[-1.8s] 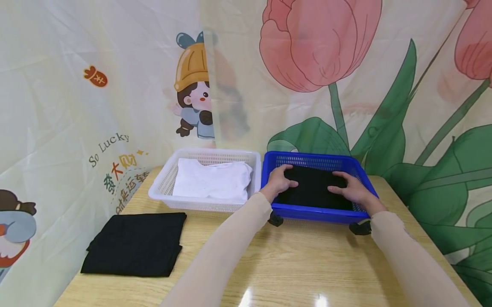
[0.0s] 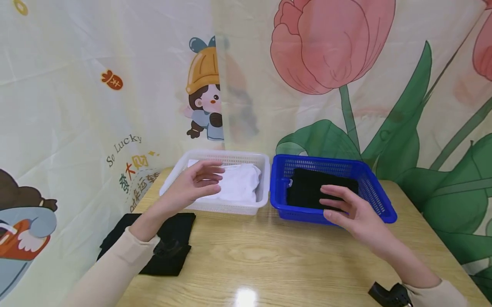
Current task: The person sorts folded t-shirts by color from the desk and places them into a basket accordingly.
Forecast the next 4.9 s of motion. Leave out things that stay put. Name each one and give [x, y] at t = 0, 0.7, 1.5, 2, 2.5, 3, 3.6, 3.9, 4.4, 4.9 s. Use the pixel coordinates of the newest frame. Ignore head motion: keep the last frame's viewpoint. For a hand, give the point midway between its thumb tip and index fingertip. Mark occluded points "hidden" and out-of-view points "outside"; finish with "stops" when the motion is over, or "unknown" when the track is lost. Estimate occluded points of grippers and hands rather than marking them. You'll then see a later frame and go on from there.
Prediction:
folded black t-shirt: [150, 243] [150, 243] [150, 243] [149, 243] [166, 244] [188, 246] [225, 251] [254, 253] [300, 247] [325, 199]
left hand: [219, 177] [141, 211] [128, 226] [130, 229] [146, 231] [170, 233] [203, 238] [230, 236] [268, 222] [293, 181]
right hand: [322, 200] [253, 239] [213, 236] [204, 237] [204, 233] [210, 233] [245, 237] [273, 240] [325, 232] [351, 188]

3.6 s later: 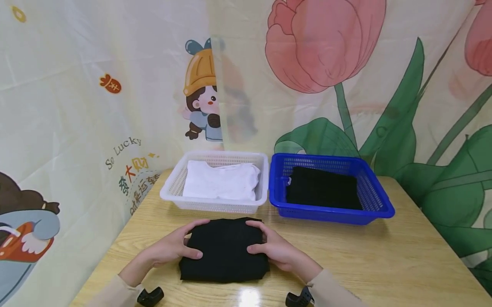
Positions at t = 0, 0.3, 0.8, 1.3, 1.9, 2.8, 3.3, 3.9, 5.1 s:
folded black t-shirt: [224, 250] [253, 251] [297, 244] [322, 196] [326, 182] [323, 186] [322, 187] [322, 187] hidden
left hand: [203, 237] [229, 235] [267, 221] [290, 179] [302, 168] [301, 173] [299, 177] [300, 177] unknown
right hand: [244, 236] [272, 238] [323, 229] [347, 185] [349, 173] [345, 177] [343, 181] [342, 183] unknown

